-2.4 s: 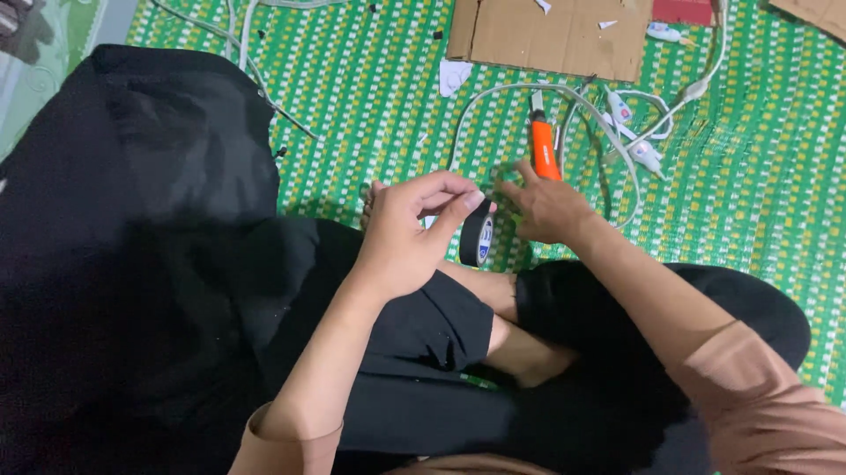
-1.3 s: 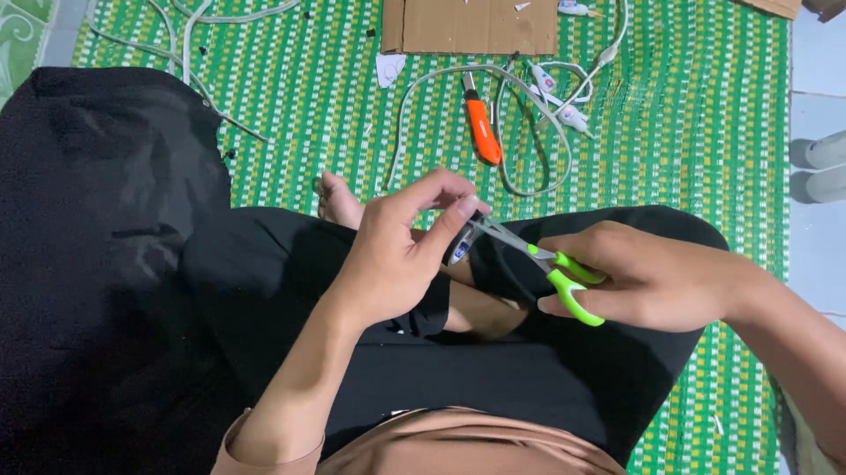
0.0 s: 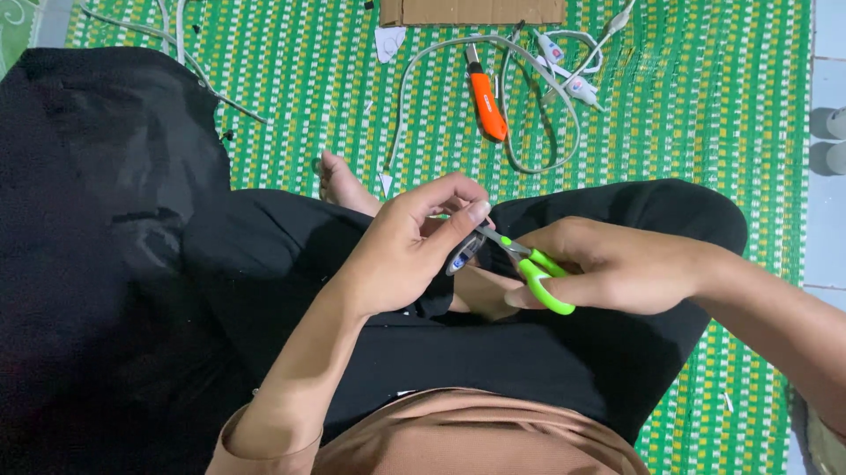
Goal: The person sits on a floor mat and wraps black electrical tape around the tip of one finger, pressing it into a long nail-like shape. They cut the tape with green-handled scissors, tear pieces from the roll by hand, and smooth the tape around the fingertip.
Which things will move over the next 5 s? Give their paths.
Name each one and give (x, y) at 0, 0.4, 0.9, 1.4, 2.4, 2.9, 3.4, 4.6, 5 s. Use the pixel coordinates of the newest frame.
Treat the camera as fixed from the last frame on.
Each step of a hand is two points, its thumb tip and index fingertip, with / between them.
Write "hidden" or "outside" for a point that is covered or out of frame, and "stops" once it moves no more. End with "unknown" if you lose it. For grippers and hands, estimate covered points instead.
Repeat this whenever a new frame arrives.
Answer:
green-handled scissors: (517, 253) (506, 252) (497, 250) (506, 177) (464, 169) stops
roll of black electrical tape: (463, 252) (458, 254) (449, 251) (415, 215) (455, 240) (440, 245) (439, 248) (425, 236) (442, 235)
small piece of black tape: hidden hidden hidden (424, 152) (476, 172) (502, 264) (496, 282) (477, 275) (457, 277)
left hand: (480, 215)/(488, 213) (474, 220)/(483, 216) (469, 210)/(475, 206) (400, 160)/(420, 154) (459, 202)/(467, 165) (505, 259)/(465, 217) (500, 265)/(460, 221) (493, 259)/(452, 211) (467, 264)/(460, 212)
right hand: (517, 299)/(563, 305) (512, 296)/(546, 307) (496, 289)/(529, 294) (508, 197)/(528, 163) (492, 177)/(485, 189) (513, 247)/(507, 275) (501, 267)/(501, 289) (477, 272)/(524, 280) (504, 230)/(495, 270)

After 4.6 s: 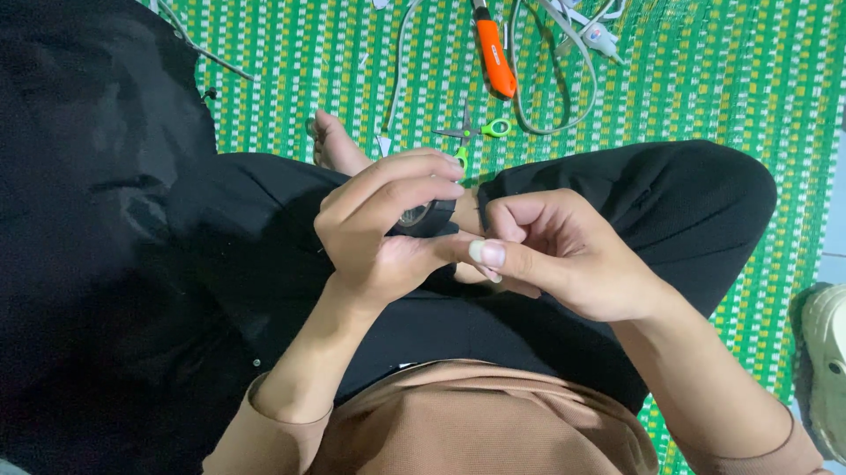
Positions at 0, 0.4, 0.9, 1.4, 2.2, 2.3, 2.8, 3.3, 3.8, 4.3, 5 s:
green-handled scissors: (471, 135) (471, 135) (471, 135) (471, 135) (471, 135) (471, 135) (454, 136) (454, 138) (450, 123) (451, 105) outside
roll of black electrical tape: (422, 215) (441, 216) (442, 215) (442, 214) (452, 64) (453, 48) outside stops
small piece of black tape: (481, 259) (459, 264) (455, 251) (474, 198) (436, 28) (435, 23) (424, 14) hidden hidden hidden (465, 62)
left hand: (499, 240)/(452, 186) (471, 251)/(462, 188) (476, 256)/(495, 201) (496, 231)/(482, 171) (429, 27)/(437, 29) (427, 24)/(435, 22) (417, 10)/(427, 24) (410, 16)/(421, 22) (421, 19)/(416, 31) (418, 16)/(413, 29) (462, 52)/(454, 57)
right hand: (481, 254)/(534, 262) (512, 207)/(501, 252) (463, 279)/(470, 248) (467, 258)/(476, 220) (467, 181)/(460, 154) (465, 191)/(460, 157) (448, 196)/(464, 176) (476, 192)/(480, 144) (474, 173)/(466, 147) (467, 171)/(472, 157) (476, 79)/(475, 74)

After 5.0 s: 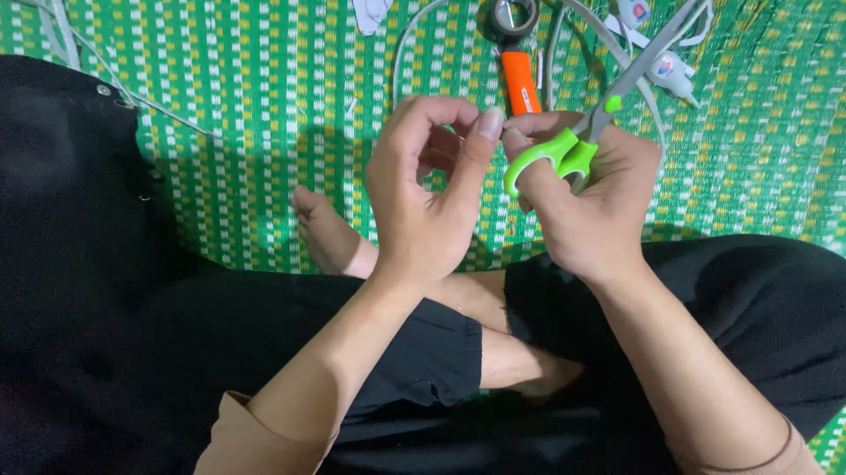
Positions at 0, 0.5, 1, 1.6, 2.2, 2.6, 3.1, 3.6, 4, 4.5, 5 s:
green-handled scissors: (590, 129) (590, 131) (579, 123) (485, 206) (485, 202) (489, 198) (495, 200) (586, 144) (588, 145) (582, 140) (583, 138)
small piece of black tape: (502, 125) (505, 128) (494, 129) (482, 117) (480, 120) (477, 116) (479, 120) (507, 139) (510, 143) (507, 144) (495, 135)
left hand: (500, 125)/(486, 127) (501, 127)/(489, 132) (482, 125)/(488, 133) (475, 117)/(468, 141) (471, 120)/(463, 152) (467, 116)/(461, 152) (470, 120)/(471, 129) (500, 135)/(489, 124) (508, 141)/(497, 144) (496, 144)/(493, 153) (485, 138)/(484, 149)
right hand: (518, 144)/(516, 131) (519, 144)/(515, 134) (513, 142)/(508, 132) (462, 250)/(444, 236) (462, 248)/(436, 232) (468, 252)/(441, 230) (465, 253)/(466, 245) (522, 161)/(517, 156) (525, 166)/(522, 155) (526, 171)/(522, 152) (527, 160)/(523, 145)

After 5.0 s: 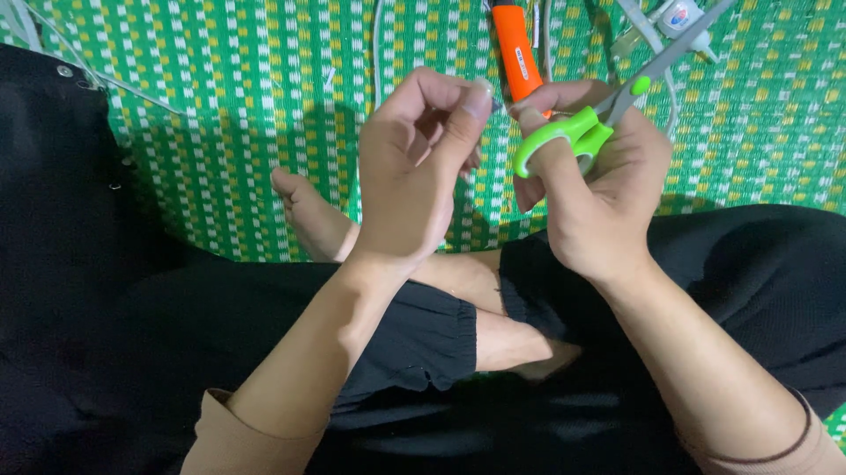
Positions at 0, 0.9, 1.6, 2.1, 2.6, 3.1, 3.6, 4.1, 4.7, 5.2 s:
green-handled scissors: (609, 111) (510, 214) (503, 212) (500, 211) (502, 203) (506, 203) (511, 199) (514, 200) (516, 207) (519, 237)
small piece of black tape: (496, 102) (484, 95) (486, 96) (477, 99) (482, 99) (487, 104) (491, 107) (493, 100) (473, 95) (500, 109)
left hand: (483, 105)/(483, 119) (469, 103)/(470, 103) (469, 103)/(453, 118) (468, 102)/(451, 117) (473, 104)/(451, 114) (476, 106)/(453, 117) (479, 109)/(459, 122) (476, 104)/(487, 93) (459, 102)/(454, 96) (483, 105)/(506, 81)
right hand: (533, 129)/(528, 111) (500, 269)/(503, 247) (484, 264)/(490, 250) (483, 262)/(482, 253) (484, 255)/(480, 244) (484, 253)/(488, 247) (491, 245)/(492, 241) (488, 250)/(490, 232) (469, 263)/(483, 227) (497, 306)/(498, 252)

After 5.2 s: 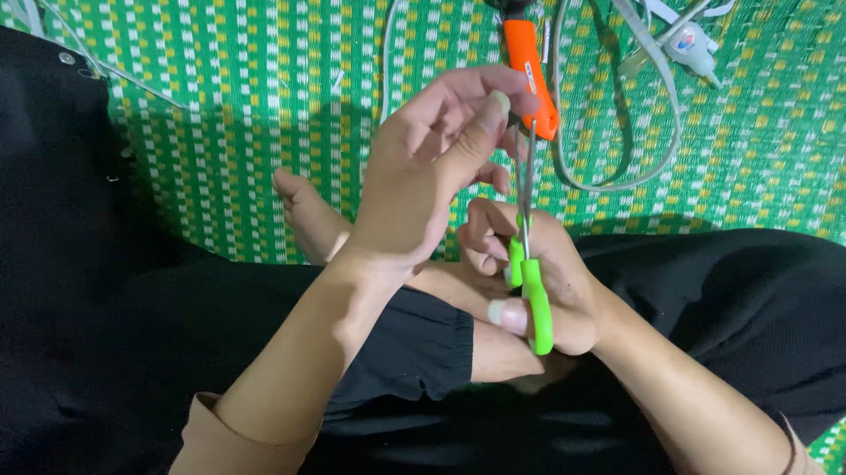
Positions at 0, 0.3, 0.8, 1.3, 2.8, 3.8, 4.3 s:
green-handled scissors: (526, 248) (521, 229) (510, 214) stops
small piece of black tape: (513, 117) (513, 115) (504, 103) (507, 105) (505, 107) (507, 100) (500, 99)
left hand: (497, 113)/(520, 89) (500, 112)/(539, 96) (491, 105)/(529, 85) (493, 108)/(521, 121) (496, 114)/(516, 127) (497, 109)/(510, 99) (490, 109)/(505, 105)
right hand: (502, 317)/(504, 262) (494, 286)/(498, 254) (489, 259)/(464, 242) (491, 262)/(477, 248) (494, 254)/(487, 249) (486, 259)/(482, 244) (481, 254)/(484, 252)

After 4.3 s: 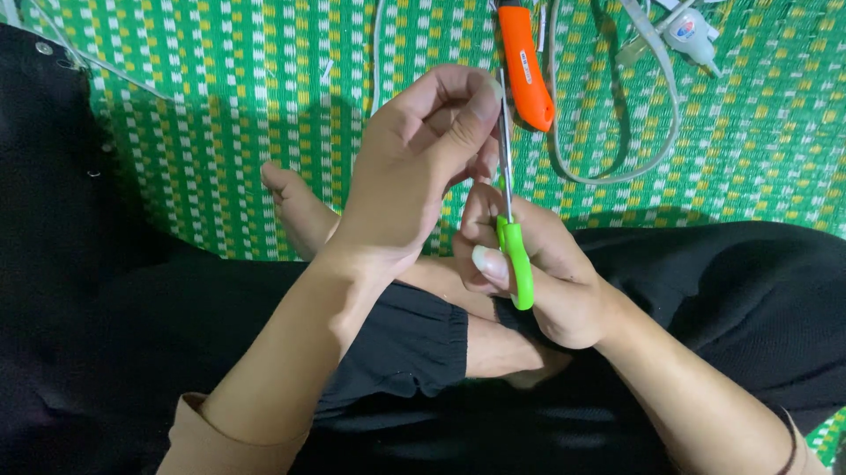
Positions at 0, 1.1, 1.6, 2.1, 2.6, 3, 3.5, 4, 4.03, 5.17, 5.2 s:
green-handled scissors: (509, 212) (546, 196) (502, 242) (490, 240) (491, 232) (498, 228) (502, 224) (504, 221) (505, 221) (578, 130) (577, 129)
small piece of black tape: (500, 95) (458, 91) (483, 115) (487, 121) (485, 121) (494, 120) (498, 123) stops
left hand: (490, 106)/(504, 100) (435, 96)/(436, 114) (469, 118)/(472, 113) (470, 124)/(463, 108) (477, 127)/(470, 110) (488, 134)/(481, 122) (493, 141)/(482, 130) (498, 147)/(484, 136) (498, 147)/(483, 136) (492, 134)/(494, 121) (493, 135)/(496, 119)
right hand: (478, 256)/(481, 253) (507, 235)/(501, 213) (471, 293)/(476, 268) (458, 286)/(463, 267) (459, 281)/(447, 257) (461, 278)/(464, 255) (468, 278)/(468, 249) (469, 274)/(471, 247) (472, 276)/(469, 246) (511, 157)/(516, 133) (511, 157)/(515, 133)

